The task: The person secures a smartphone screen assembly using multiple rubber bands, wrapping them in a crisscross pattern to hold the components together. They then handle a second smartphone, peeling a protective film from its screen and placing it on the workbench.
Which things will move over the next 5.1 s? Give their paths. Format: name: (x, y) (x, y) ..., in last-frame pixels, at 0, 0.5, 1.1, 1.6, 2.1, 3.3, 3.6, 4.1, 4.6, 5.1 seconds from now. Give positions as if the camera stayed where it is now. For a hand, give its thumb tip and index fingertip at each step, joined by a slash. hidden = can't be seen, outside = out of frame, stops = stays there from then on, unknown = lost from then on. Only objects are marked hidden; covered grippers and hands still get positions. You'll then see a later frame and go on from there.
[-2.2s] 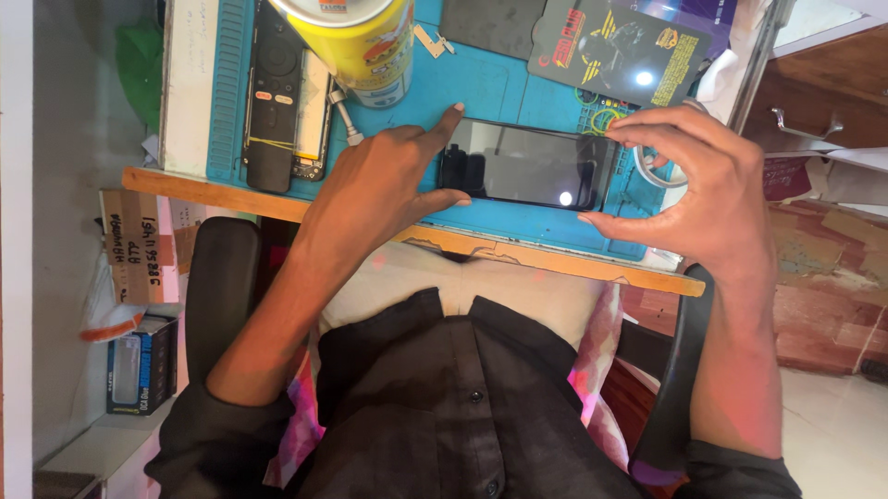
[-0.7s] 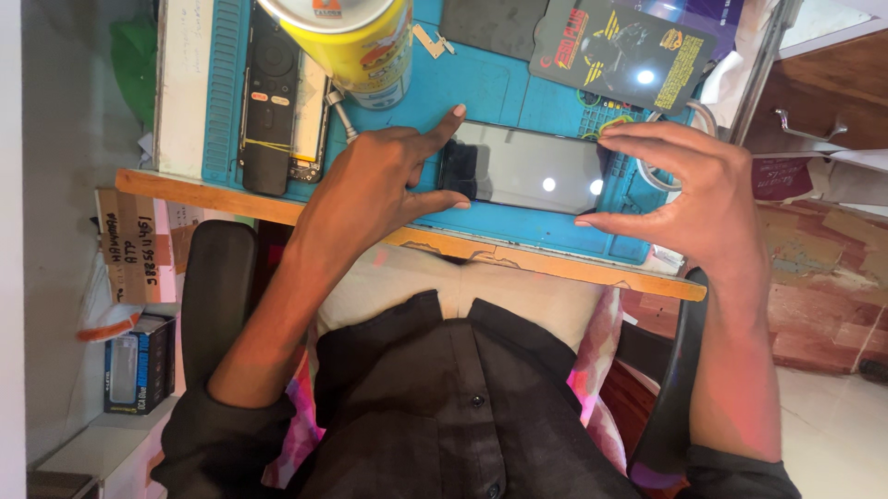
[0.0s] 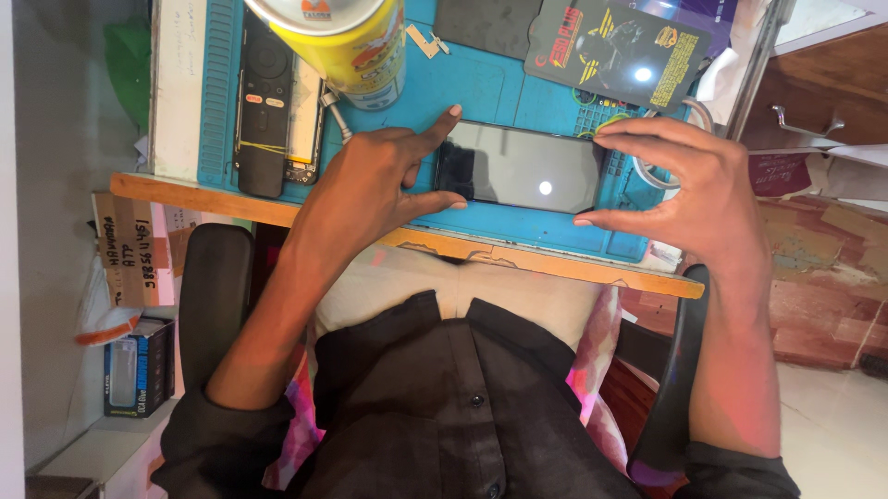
left hand: (458, 212)/(460, 104) (458, 212)/(459, 103) (458, 211)/(461, 105) (460, 212)/(461, 107) (459, 211)/(461, 105) (455, 193)/(446, 107) (436, 157)/(436, 134) (469, 198)/(459, 176) (461, 208)/(450, 184) (461, 208)/(454, 188)
right hand: (582, 216)/(607, 139) (587, 215)/(611, 136) (581, 216)/(609, 139) (582, 215)/(610, 146) (581, 216)/(603, 143) (590, 220)/(600, 130) (602, 198)/(613, 125) (628, 147)/(619, 125) stops

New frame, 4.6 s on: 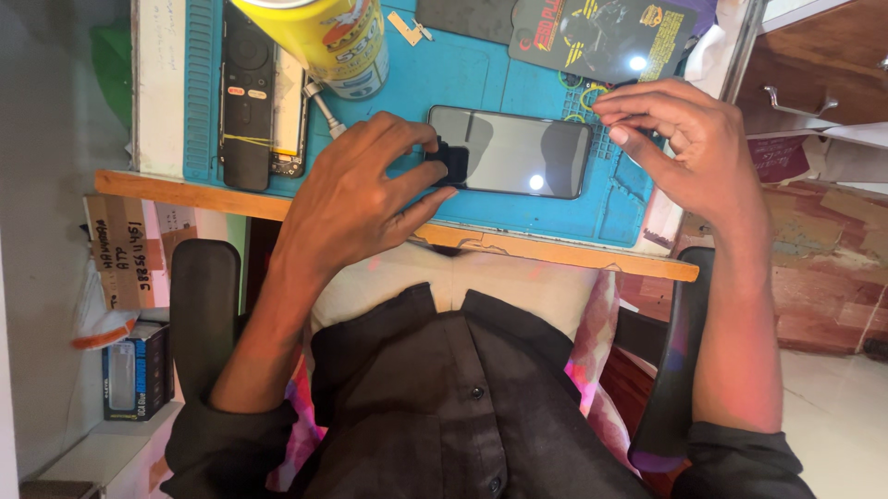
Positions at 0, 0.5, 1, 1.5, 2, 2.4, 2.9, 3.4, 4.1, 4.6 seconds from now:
left hand: (447, 197)/(435, 173) (448, 197)/(440, 177) (454, 192)/(450, 164) (483, 200)/(479, 145) (501, 196)/(497, 136) (493, 227)/(503, 173) (499, 152)/(508, 104) (495, 163)/(508, 62) (491, 172)/(497, 114) (476, 211)/(500, 107)
right hand: (612, 128)/(604, 106) (607, 126)/(599, 102) (611, 128)/(604, 105) (610, 129)/(601, 106) (611, 131)/(600, 107) (610, 130)/(600, 105) (609, 131)/(601, 108) (608, 134)/(601, 108) (596, 145)/(597, 106) (584, 150)/(588, 101)

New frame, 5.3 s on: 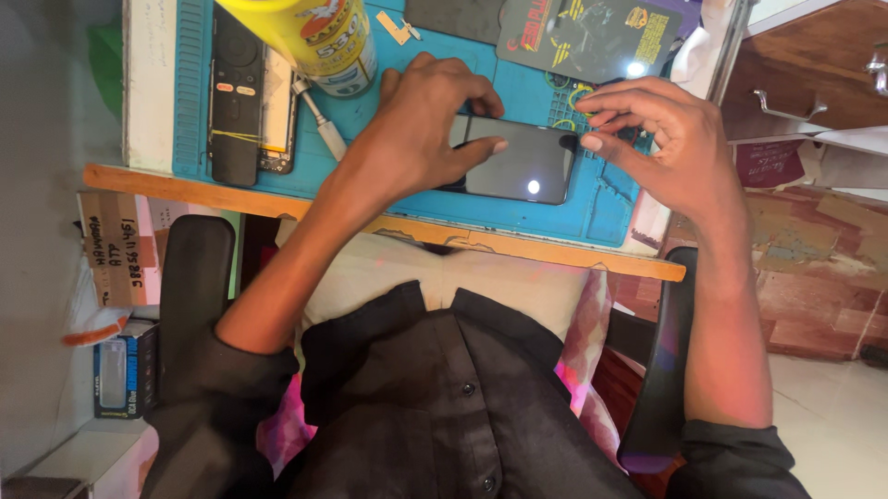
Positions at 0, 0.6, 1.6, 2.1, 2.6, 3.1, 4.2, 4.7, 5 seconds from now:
black smartphone: (499, 158) (504, 158) (532, 158) (541, 167) (553, 158) (459, 128) (477, 135) (494, 172) (490, 185)
yellow rubber band: hidden hidden hidden hidden hidden hidden (514, 199) (680, 171) (553, 153)
left hand: (494, 155)/(491, 117) (489, 210)/(504, 117) (511, 208)/(521, 113) (513, 216)/(543, 116) (518, 226)/(509, 55) (393, 83)/(507, 88) (499, 164)/(485, 164) (481, 142)/(473, 64) (429, 123)/(516, 126)
right hand: (586, 142)/(586, 106) (604, 123)/(599, 102) (604, 185)/(601, 113) (616, 167)/(609, 134) (648, 164)/(635, 144) (581, 162)/(569, 160) (555, 235)/(542, 216) (602, 228)/(668, 60) (524, 211)/(533, 73)

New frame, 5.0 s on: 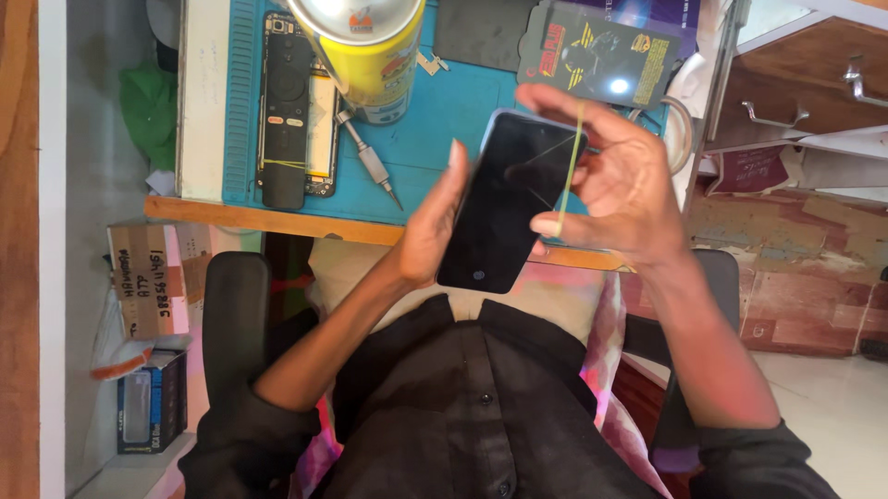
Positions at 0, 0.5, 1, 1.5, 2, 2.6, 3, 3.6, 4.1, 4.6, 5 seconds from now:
black smartphone: (509, 201) (512, 220) (494, 200) (479, 192) (592, 303) (507, 196) (494, 181) (478, 169) (535, 246) (548, 282) (506, 234)
yellow rubber band: (570, 169) (567, 220) (520, 202) (508, 192) (583, 306) (483, 197) (475, 147) (456, 142) (513, 240) (518, 295) (480, 234)
yellow rubber band: hidden hidden hidden hidden hidden hidden hidden (648, 282) (611, 246) (607, 284) (539, 237)
left hand: (452, 145)/(530, 146) (465, 186)/(503, 213) (440, 129)/(530, 132) (425, 147)/(455, 181) (523, 208)/(579, 242) (481, 163)/(520, 147) (526, 208)/(536, 162) (515, 226)/(503, 211) (543, 271)/(559, 240) (556, 304)/(582, 268) (529, 220)/(556, 191)
right hand: (546, 223)/(548, 99) (532, 278)/(517, 196) (522, 290)/(489, 255) (505, 298)/(512, 243) (657, 234)/(632, 220) (596, 128)/(606, 126) (593, 169)/(592, 167) (624, 327)/(595, 270) (582, 309)/(602, 152) (567, 343)/(531, 256) (525, 336)/(502, 311)

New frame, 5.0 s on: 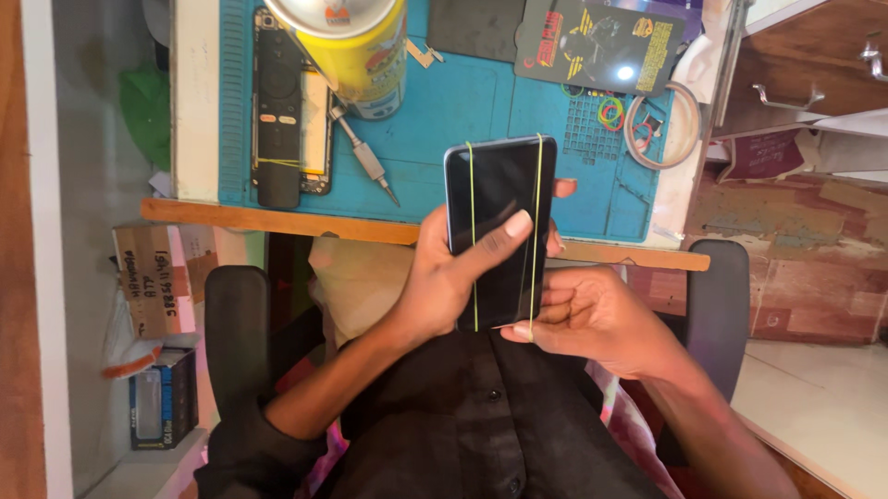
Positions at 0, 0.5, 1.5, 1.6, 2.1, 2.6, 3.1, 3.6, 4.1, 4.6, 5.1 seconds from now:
black smartphone: (499, 233) (496, 228) (494, 222) (495, 225) (465, 198) (467, 193) (516, 225) (575, 281) (544, 290) (588, 315) (516, 297)
yellow rubber band: (473, 233) (470, 228) (470, 225) (472, 225) (444, 195) (449, 176) (509, 188) (498, 245) (484, 318) (495, 292) (503, 273)
yellow rubber band: (536, 233) (531, 228) (525, 223) (526, 226) (494, 201) (496, 176) (550, 224) (592, 297) (573, 294) (609, 330) (520, 334)
light green rubber band: hidden hidden hidden (613, 116) (604, 122) (510, 186) (612, 305) (560, 316) (670, 288) (610, 331) (552, 275)
left hand: (522, 218)/(550, 187) (517, 204)/(537, 173) (498, 179)/(514, 165) (510, 185)/(499, 142) (499, 186)/(494, 126) (511, 199)/(504, 196) (527, 267)/(509, 263) (543, 308)/(594, 215) (559, 271)/(552, 144) (550, 341)/(624, 225) (540, 316)/(513, 239)
right hand: (523, 335)/(500, 310) (540, 301)/(483, 267) (615, 151)/(621, 126) (612, 131)/(621, 117) (624, 114)/(621, 113) (534, 198)/(536, 186) (666, 327)/(656, 230) (566, 356)/(531, 265) (764, 343)/(829, 202) (579, 362)/(564, 242) (603, 291)/(563, 254)

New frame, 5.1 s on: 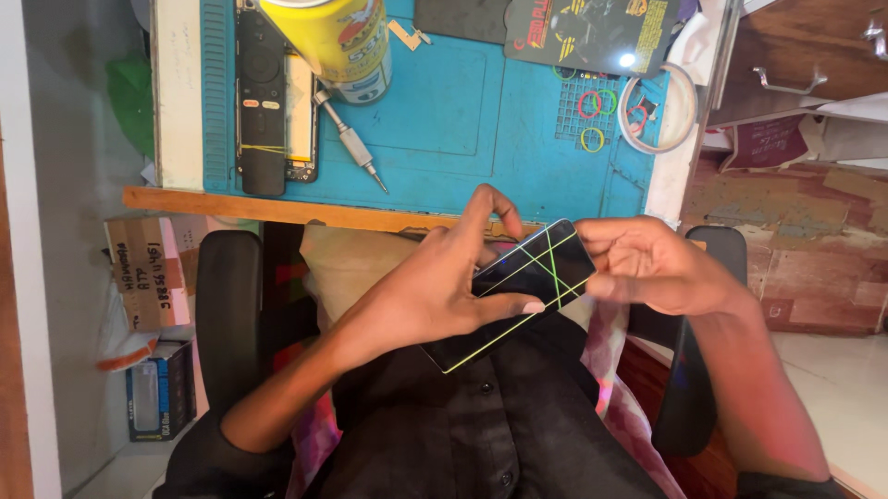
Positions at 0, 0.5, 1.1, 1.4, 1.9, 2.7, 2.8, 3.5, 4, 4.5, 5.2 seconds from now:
black smartphone: (513, 288) (495, 279) (497, 268) (493, 266) (499, 262) (483, 275) (475, 250) (475, 185) (467, 159) (526, 189) (562, 269)
yellow rubber band: (499, 263) (472, 255) (474, 231) (474, 229) (469, 232) (458, 264) (449, 242) (458, 144) (440, 128) (492, 206) hidden
yellow rubber band: (516, 326) (517, 301) (518, 289) (515, 288) (517, 283) (514, 286) (502, 261) (507, 182) (500, 152) (566, 181) hidden
light green rubber band: (549, 266) (524, 228) (526, 223) (523, 221) (525, 218) (507, 214) (491, 192) (478, 128) (466, 106) (522, 138) hidden
green rubber band: (604, 103) (604, 103) (604, 103) (604, 103) (604, 103) (604, 103) (604, 103) (578, 154) (626, 230) (633, 323) (602, 237)
left hand: (537, 308)/(511, 230) (498, 259)/(471, 217) (497, 245)/(472, 218) (489, 248)/(476, 204) (491, 252)/(474, 190) (494, 249)/(471, 159) (495, 233)/(448, 126) (524, 202)/(523, 166) (509, 195)/(499, 202) (546, 206)/(498, 134) (520, 234)/(676, 246)
right hand: (603, 284)/(564, 246) (595, 251)/(596, 189) (578, 233)/(578, 192) (573, 237)/(579, 196) (580, 220)/(573, 188) (591, 217)/(572, 158) (611, 143)/(606, 119) (596, 166)/(597, 156) (619, 290)/(624, 240) (628, 336)/(659, 204) (613, 263)/(598, 248)

